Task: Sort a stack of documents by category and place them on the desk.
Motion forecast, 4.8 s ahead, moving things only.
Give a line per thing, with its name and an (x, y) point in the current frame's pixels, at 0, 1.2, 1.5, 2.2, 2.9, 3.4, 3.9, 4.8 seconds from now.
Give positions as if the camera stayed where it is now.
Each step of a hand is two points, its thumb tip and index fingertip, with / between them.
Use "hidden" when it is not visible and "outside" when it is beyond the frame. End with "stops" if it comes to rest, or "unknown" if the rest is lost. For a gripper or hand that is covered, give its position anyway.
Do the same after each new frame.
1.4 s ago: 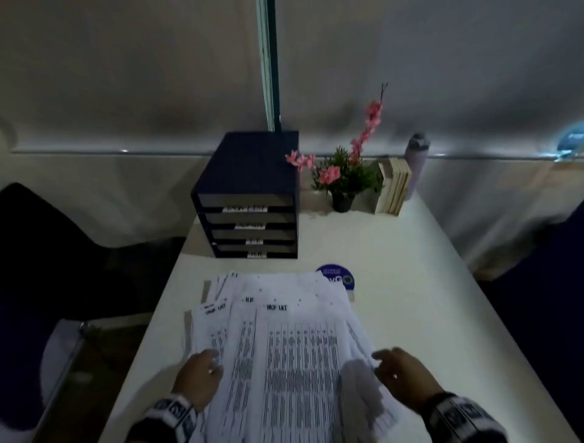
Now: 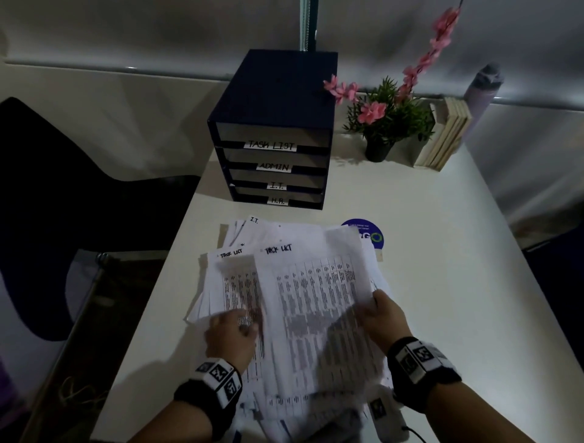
printed table sheets headed TASK LIST: (319, 324) (333, 308) (334, 309) (345, 298) (335, 339) (323, 273) (352, 296) (348, 232)
text sheets headed I.T.: hidden (263, 303) (262, 303) (264, 289) (266, 260) (222, 204) (279, 296) (283, 201)
left hand: (252, 325)/(248, 316) (254, 303)/(253, 301) (266, 312)/(251, 294) (244, 293)/(241, 261) (221, 262)/(221, 250) (218, 246)/(210, 240) (250, 285)/(242, 269) (305, 227)/(293, 229)
right hand: (358, 309)/(369, 307) (372, 305)/(371, 304) (368, 313)/(369, 303) (383, 301)/(386, 299) (376, 316)/(374, 322) (369, 261)/(366, 267) (398, 286)/(396, 290) (423, 248)/(413, 246)

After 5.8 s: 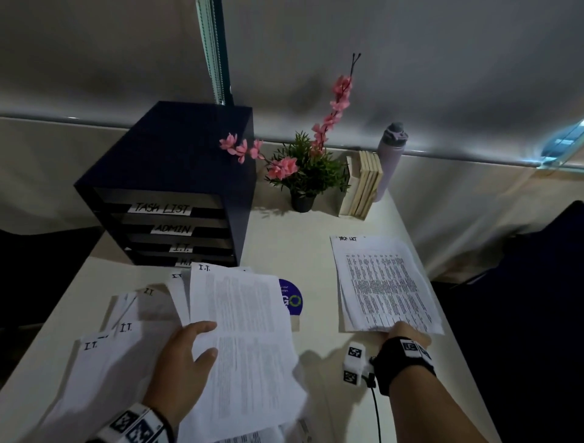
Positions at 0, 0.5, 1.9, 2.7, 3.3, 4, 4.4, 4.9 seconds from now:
printed table sheets headed TASK LIST: (383, 285) (381, 274) (381, 267) stops
text sheets headed I.T.: (245, 347) (244, 351) (311, 261) (287, 254) stops
printed table sheet headed H.R.: hidden hidden (185, 419) (170, 441) (239, 401) (272, 408) (411, 430) (426, 408)
text sheets headed I.T.: (128, 370) (128, 370) (128, 370) (128, 370) (128, 370) (135, 420) (140, 414) (140, 413)
left hand: (214, 349)/(218, 326) (207, 353)/(218, 325) outside/(199, 374) outside/(117, 430) outside/(55, 414) outside/(79, 415) outside/(77, 418) outside/(69, 440)
right hand: (390, 325)/(403, 320) (381, 324)/(384, 310) (340, 304)/(341, 293) (211, 425)/(229, 423) (280, 399)/(288, 412) (318, 416)/(324, 410) (388, 439)/(387, 393) (373, 403)/(376, 370)

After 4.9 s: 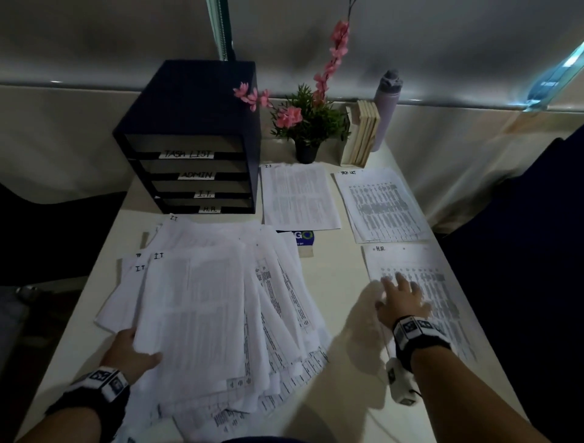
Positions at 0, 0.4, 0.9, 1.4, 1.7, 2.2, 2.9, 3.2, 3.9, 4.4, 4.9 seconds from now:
text sheets headed I.T.: (193, 315) (173, 324) (177, 301) (204, 341) (214, 328) (206, 328) (235, 312) (228, 302) (216, 320) (241, 284) (240, 247)
printed table sheet headed TASK LIST: hidden hidden hidden hidden hidden hidden (185, 367) (151, 342) (99, 417) stops
left hand: (164, 358)/(138, 341) (132, 348)/(119, 352) (135, 331)/(136, 316) (137, 308)/(116, 287) (147, 328)/(119, 300) (156, 319)/(152, 310) (161, 309)/(142, 304) (151, 300)/(149, 301) (162, 299)/(158, 304) (119, 283)/(120, 281) (32, 260)/(32, 258)
right hand: (378, 301)/(379, 279) (280, 312)/(283, 289) (237, 298)/(252, 279) (258, 320)/(263, 327) (264, 313)/(269, 317) (246, 313)/(259, 297) (279, 301)/(281, 295) (273, 291)/(275, 298) (261, 300)/(261, 303) (284, 279)/(284, 279) (277, 263)/(274, 253)

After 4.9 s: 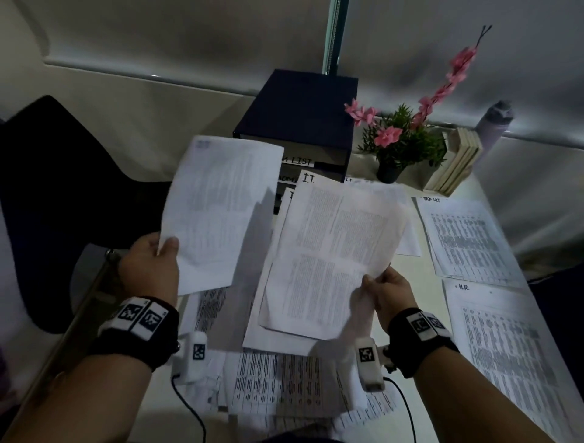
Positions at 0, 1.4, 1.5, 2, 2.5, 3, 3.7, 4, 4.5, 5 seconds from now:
text sheets headed I.T.: (330, 258) (320, 318) (319, 319) (314, 268) (307, 256) (329, 232) (389, 221) (378, 214) stops
printed table sheet headed TASK LIST: (278, 370) (278, 370) (278, 370) (278, 370) (278, 370) (278, 370) (278, 370) (326, 343) (324, 330) (304, 364)
faintly printed sheets headed I.T.: hidden hidden hidden hidden hidden (264, 287) (264, 287) (264, 287) (264, 287) (251, 342)
left hand: (171, 236)/(167, 234) (259, 320)/(252, 339) (248, 324)/(253, 331) (259, 280)/(255, 252) (273, 280)/(273, 258) (300, 259)/(294, 242) (306, 341)/(282, 281) (292, 333)/(284, 312) (279, 306)/(279, 306) (258, 328)/(239, 308)
right hand: (364, 281)/(362, 270) (362, 320)/(369, 323) (361, 320)/(366, 324) (351, 278)/(358, 259) (345, 300)/(346, 282) (388, 276)/(388, 275) (418, 263)/(416, 261) (416, 250)/(418, 250) (357, 305)/(369, 311) (342, 336)/(356, 341)

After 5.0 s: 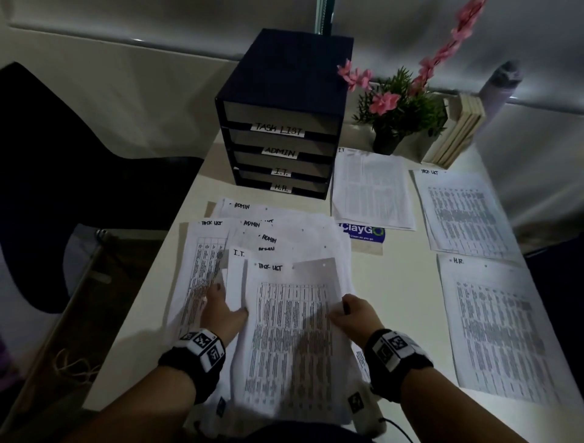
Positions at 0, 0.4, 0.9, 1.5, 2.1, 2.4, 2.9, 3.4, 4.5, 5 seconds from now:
printed table sheet headed TASK LIST: (294, 340) (309, 311) (332, 329) (326, 339) (333, 357) (340, 356) (348, 334) (397, 312) (387, 282) (386, 213)
faintly printed sheets headed I.T.: (237, 320) (250, 302) (259, 315) (266, 312) (277, 317) (279, 315) (279, 314) (289, 300) (345, 241) (373, 121)
left hand: (248, 305)/(229, 286) (246, 300)/(247, 293) (241, 286)/(239, 272) (267, 295)/(265, 295) (264, 284)/(266, 283) (262, 298)/(266, 277) (273, 271)/(266, 270) (232, 268)/(231, 255) (323, 234)/(325, 237) (323, 168)/(313, 158)
right hand: (333, 311)/(347, 316) (350, 293)/(350, 290) (370, 310)/(373, 313) (364, 316)/(365, 318) (364, 307)/(361, 307) (374, 303)/(368, 301) (383, 293)/(384, 298) (434, 290)/(432, 293) (425, 254)/(421, 250) (418, 248)/(418, 247)

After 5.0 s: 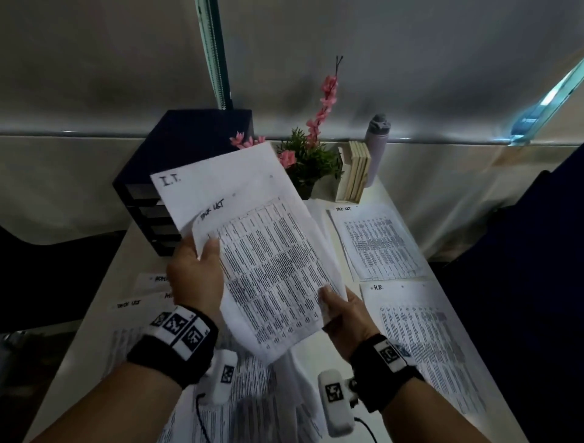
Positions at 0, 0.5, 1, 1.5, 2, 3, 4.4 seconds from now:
printed table sheet headed TASK LIST: (269, 269) (375, 245) (374, 237) stops
faintly printed sheets headed I.T.: (228, 196) (262, 264) (275, 269) (267, 313) (268, 356) (244, 311) (312, 352)
left hand: (210, 237)/(203, 228) (240, 279)/(250, 255) (243, 285)/(252, 262) (227, 301)/(211, 276) (184, 357)/(167, 336) (193, 307)/(186, 279) (168, 377)/(127, 359)
right hand: (319, 291)/(319, 290) (389, 269)/(385, 277) (395, 268)/(408, 267) (299, 305)/(308, 307) (324, 343)/(321, 347) (286, 324)/(285, 277) (347, 325)/(348, 321)

